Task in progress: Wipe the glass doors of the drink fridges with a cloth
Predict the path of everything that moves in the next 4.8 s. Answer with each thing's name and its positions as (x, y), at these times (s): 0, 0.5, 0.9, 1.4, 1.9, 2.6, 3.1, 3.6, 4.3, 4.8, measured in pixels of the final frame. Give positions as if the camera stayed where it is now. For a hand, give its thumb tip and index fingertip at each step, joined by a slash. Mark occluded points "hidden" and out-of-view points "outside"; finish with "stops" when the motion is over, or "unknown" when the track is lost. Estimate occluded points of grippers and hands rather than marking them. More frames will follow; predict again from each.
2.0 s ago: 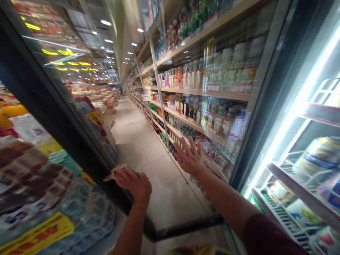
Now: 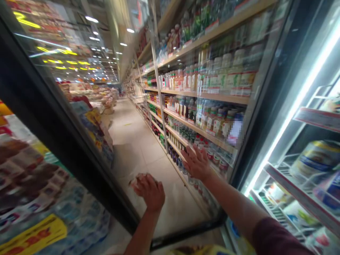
beige cleaning cloth: (140, 181) (158, 171) (141, 196) (155, 155) (121, 171) (166, 157) (120, 175) (167, 165) (130, 166) (137, 173)
left hand: (160, 182)/(148, 173) (171, 177)/(164, 165) (152, 193)/(142, 185) (170, 162)/(162, 150) (140, 172)/(126, 164) (180, 166)/(176, 152) (142, 174)/(124, 168) (180, 172)/(179, 160) (153, 170)/(138, 161) (152, 179)/(146, 168)

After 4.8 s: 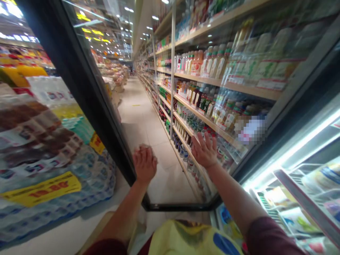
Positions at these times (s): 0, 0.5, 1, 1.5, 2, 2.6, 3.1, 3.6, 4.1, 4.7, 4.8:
beige cleaning cloth: (143, 151) (179, 159) (154, 168) (151, 139) (134, 129) (160, 135) (187, 127) (188, 141) (185, 140) (182, 146) (183, 139)
left hand: (157, 160)/(152, 148) (188, 170)/(190, 160) (163, 174)/(163, 165) (168, 151)/(162, 138) (153, 141)/(144, 127) (175, 148)/(170, 133) (195, 146)/(191, 123) (164, 143)/(160, 132) (165, 143)/(161, 132) (166, 141)/(162, 129) (166, 141)/(162, 129)
right hand: (193, 147)/(191, 137) (193, 147)/(192, 138) (195, 148)/(192, 138) (193, 147)/(191, 137) (194, 147)/(191, 138) (193, 147)/(191, 138) (195, 148)/(198, 136) (182, 154)/(183, 145) (168, 157)/(175, 143) (181, 154)/(178, 144) (183, 149)/(180, 139)

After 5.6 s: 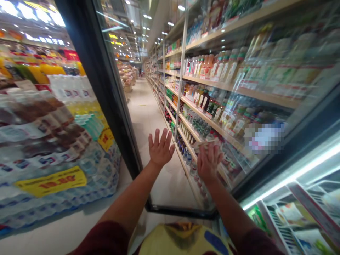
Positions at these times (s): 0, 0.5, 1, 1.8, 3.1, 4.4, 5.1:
beige cleaning cloth: (209, 148) (217, 153) (262, 149) (274, 125) (195, 143) (294, 126) (219, 113)
left hand: (174, 145)/(171, 132) (173, 145)/(170, 134) (173, 146)/(170, 134) (172, 148)/(170, 137) (172, 149)/(169, 138) (171, 150)/(169, 140) (169, 151)/(167, 141)
right hand: (201, 154)/(203, 144) (211, 157)/(215, 147) (248, 151)/(266, 144) (254, 134)/(271, 122) (192, 151)/(195, 138) (268, 134)/(287, 122) (210, 131)/(213, 115)

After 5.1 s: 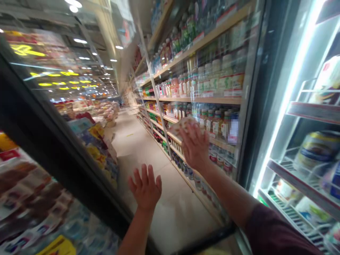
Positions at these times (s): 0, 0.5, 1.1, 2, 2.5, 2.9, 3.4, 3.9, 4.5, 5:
beige cleaning cloth: (185, 128) (203, 130) (240, 120) (237, 128) (210, 122) (188, 170) (230, 148) (229, 129) (183, 137) (218, 124)
right hand: (184, 145)/(181, 132) (195, 146)/(198, 132) (228, 128)/(236, 115) (224, 137)/(233, 124) (206, 140)/(206, 126) (191, 177)/(187, 166) (219, 159)/(227, 147) (220, 142)/(227, 128) (182, 154)/(178, 140) (206, 141)/(213, 126)

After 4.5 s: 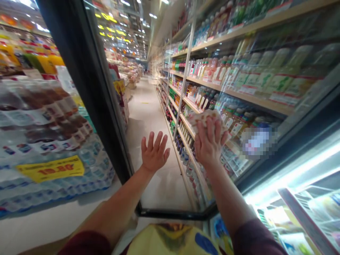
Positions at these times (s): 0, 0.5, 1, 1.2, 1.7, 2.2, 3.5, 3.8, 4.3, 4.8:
beige cleaning cloth: (207, 121) (254, 123) (282, 119) (258, 141) (257, 153) (247, 167) (222, 163) (224, 174) (189, 163) (186, 164)
left hand: (169, 148)/(167, 136) (168, 148)/(167, 136) (168, 151)/(168, 139) (169, 151)/(169, 139) (163, 158)/(162, 146) (160, 167)/(156, 156) (160, 164)/(156, 153) stops
right hand: (197, 137)/(201, 122) (229, 136)/(245, 123) (263, 124)/(285, 110) (235, 147)/(253, 137) (232, 158)/(248, 151) (228, 169)/(241, 162) (210, 170)/(214, 160) (214, 178)/(220, 170) (187, 174)/(183, 165) (185, 176)/(180, 168)

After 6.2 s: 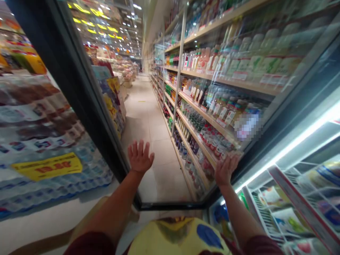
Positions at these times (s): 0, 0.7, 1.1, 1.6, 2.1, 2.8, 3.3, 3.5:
beige cleaning cloth: (232, 158) (204, 141) (179, 127) (175, 97) (173, 108) (207, 85) (187, 71) (177, 100)
right hand: (217, 163)/(226, 155) (192, 151)/(196, 140) (171, 142)/(171, 130) (169, 116)/(169, 99) (171, 123)/(167, 107) (191, 110)/(196, 91) (177, 99)/(176, 78) (173, 115)/(171, 97)

